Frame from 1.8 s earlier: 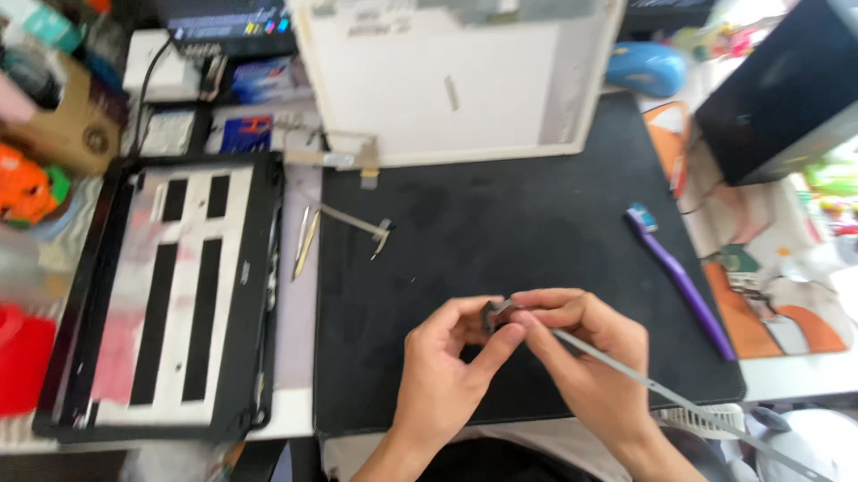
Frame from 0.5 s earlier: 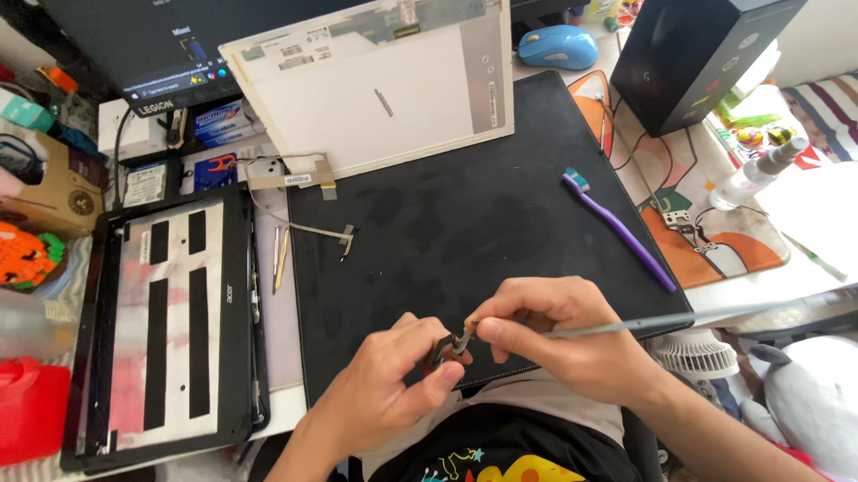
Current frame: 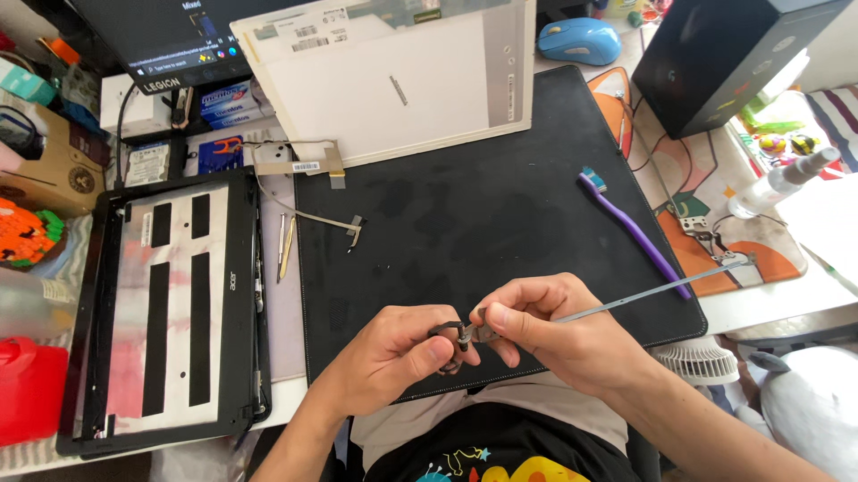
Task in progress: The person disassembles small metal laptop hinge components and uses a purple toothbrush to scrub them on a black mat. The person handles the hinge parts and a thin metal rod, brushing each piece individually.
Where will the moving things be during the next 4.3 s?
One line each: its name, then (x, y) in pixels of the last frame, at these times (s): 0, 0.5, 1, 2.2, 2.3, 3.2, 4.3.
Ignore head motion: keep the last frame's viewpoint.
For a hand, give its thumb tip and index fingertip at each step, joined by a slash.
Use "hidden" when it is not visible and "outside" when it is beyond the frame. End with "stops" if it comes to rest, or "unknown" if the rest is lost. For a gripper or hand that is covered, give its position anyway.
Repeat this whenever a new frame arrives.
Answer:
metal laptop hinge with long rod: (583, 313) (524, 271) (467, 304) (413, 293) stops
metal laptop hinge with long rod: (690, 221) (690, 221) hidden (600, 278) (642, 275) (660, 343) (642, 363)
left hand: (447, 342)/(467, 362) (395, 289)/(416, 322) (370, 301)/(387, 330) (528, 339)/(522, 303) (519, 338)/(515, 306) (488, 304)/(513, 316) (501, 323)/(471, 322)
right hand: (490, 313)/(477, 324) (449, 278)/(428, 268) (664, 209)/(660, 216) (614, 272)/(623, 283) (613, 280)/(618, 292) (565, 315)/(530, 304) (545, 317)/(516, 302)

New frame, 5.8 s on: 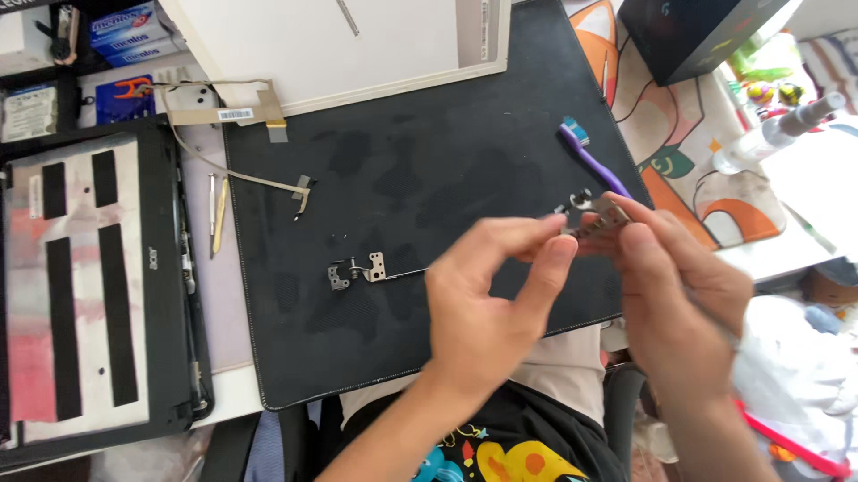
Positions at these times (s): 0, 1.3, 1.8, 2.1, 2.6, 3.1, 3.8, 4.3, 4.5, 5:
metal laptop hinge with long rod: (630, 234) (629, 329) (640, 322) (627, 336) (626, 344) (622, 337) (606, 328) (621, 331) (631, 340) (604, 331)
left hand: (562, 244)/(560, 222) (522, 292)/(533, 244) (549, 278)/(526, 226) (549, 280)/(521, 235) (551, 286)/(519, 241) (539, 292)/(511, 241) (492, 288)/(487, 254) (463, 263)/(496, 279) (468, 251)/(507, 273) (458, 247)/(497, 280)
right hand: (634, 233)/(614, 197) (547, 268)/(520, 241) (568, 255)/(538, 234) (570, 274)/(558, 240) (567, 285)/(554, 250) (558, 282)/(543, 250) (546, 284)/(520, 257) (556, 295)/(515, 262) (562, 295)/(527, 259) (560, 301)/(518, 266)

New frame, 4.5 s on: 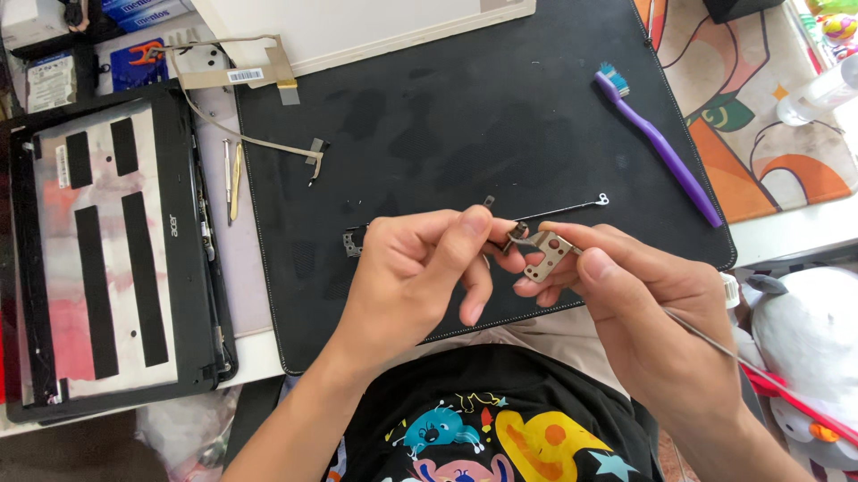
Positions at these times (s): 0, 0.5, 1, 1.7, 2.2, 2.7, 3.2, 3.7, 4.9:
metal laptop hinge with long rod: (668, 313) (636, 304) (655, 293) (650, 293) (635, 328) (638, 346) (649, 351) (643, 361) (764, 301)
left hand: (482, 215)/(526, 240) (472, 210)/(515, 247) (438, 197)/(519, 234) (490, 278)/(485, 269) (499, 301)/(465, 289) (539, 302)/(470, 287) (551, 304)/(479, 293) (558, 300)/(497, 304) (597, 262)/(655, 193)
right hand: (588, 263)/(550, 225) (586, 270)/(540, 232) (575, 257)/(527, 227) (560, 265)/(539, 250) (553, 284)/(545, 306) (585, 292)/(573, 298) (595, 305)/(584, 300) (590, 311)/(592, 319) (672, 231)/(625, 231)

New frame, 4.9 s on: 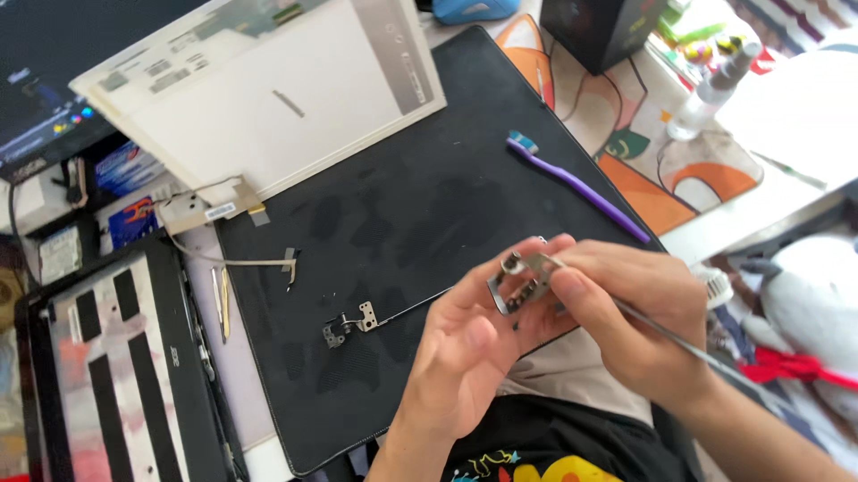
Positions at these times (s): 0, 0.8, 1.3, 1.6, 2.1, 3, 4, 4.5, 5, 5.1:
metal laptop hinge with long rod: (641, 317) (643, 304) (635, 302) (630, 296) (627, 298) (624, 310) (590, 356) (594, 363) (594, 364) (602, 363)
left hand: (490, 321)/(540, 246) (525, 298)/(551, 248) (530, 297)/(543, 247) (531, 291)/(539, 247) (533, 293)/(535, 248) (537, 296)/(539, 257) (534, 300)/(505, 257) (536, 307)/(511, 255) (518, 300)/(511, 255) (508, 300)/(512, 258)
right hand: (563, 274)/(534, 279) (565, 257)/(545, 293) (557, 260)/(545, 292) (553, 255)/(535, 289) (550, 255)/(539, 296) (550, 264)/(532, 293) (542, 291)/(548, 280) (545, 293)/(552, 275) (548, 287)/(544, 270) (546, 286)/(539, 274)

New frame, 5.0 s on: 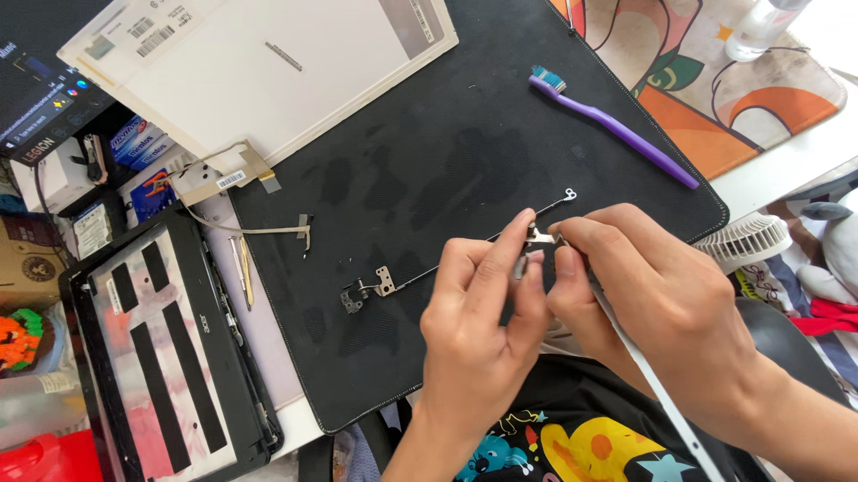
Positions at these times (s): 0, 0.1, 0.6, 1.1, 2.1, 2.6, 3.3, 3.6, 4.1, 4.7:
metal laptop hinge with long rod: (433, 270) (433, 270) (433, 270) (433, 270) (433, 270) (433, 270) (418, 252) (443, 254) stops
metal laptop hinge with long rod: (621, 337) (630, 335) (620, 310) (623, 296) (420, 206) (437, 202) stops
small clear spray bottle: (764, 25) (764, 25) (764, 25) (764, 25) (764, 25) (764, 25) (764, 25) (764, 25) (587, 145) (401, 270)
left hand: (533, 268)/(524, 217) (522, 268)/(525, 222) (452, 294)/(502, 278) (452, 299)/(505, 288) (308, 280)/(312, 258) (317, 275)/(319, 249) (309, 263)/(313, 245) (279, 254)/(306, 215) (264, 263)/(304, 226) (245, 279)/(316, 228)
right hand: (567, 253)/(563, 234) (565, 252)/(557, 238) (542, 280)/(519, 311) (537, 282)/(523, 337) (520, 148)/(515, 143) (533, 166)/(522, 147) (540, 198)/(540, 190) (754, 42)/outside (744, 26)/(720, 63) (382, 302)/(334, 271)

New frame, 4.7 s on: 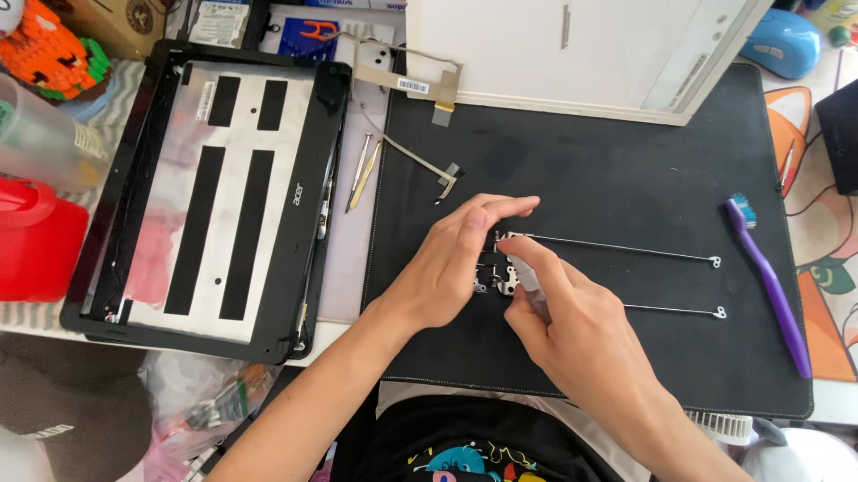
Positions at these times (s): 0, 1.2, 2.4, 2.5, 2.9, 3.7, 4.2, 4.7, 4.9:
small clear spray bottle: (528, 278) (808, 348) outside outside outside outside hidden hidden hidden
purple toothbrush: (770, 283) (770, 283) (770, 283) (770, 283) (770, 283) (777, 269) (756, 279) (577, 300) (546, 274)
left hand: (480, 211)/(535, 204) (511, 224)/(547, 208) (542, 251)/(556, 215) (547, 261)/(559, 215) (543, 251)/(548, 210) (532, 240)/(530, 217) (520, 278)/(528, 222) (506, 302)/(507, 216) (506, 295)/(515, 211)
right hand: (526, 302)/(505, 246) (776, 349)/(802, 298) (839, 264)/outside outside outside (774, 294)/(778, 274) (757, 320)/(755, 271) (584, 321)/(565, 283) (548, 298)/(534, 253)

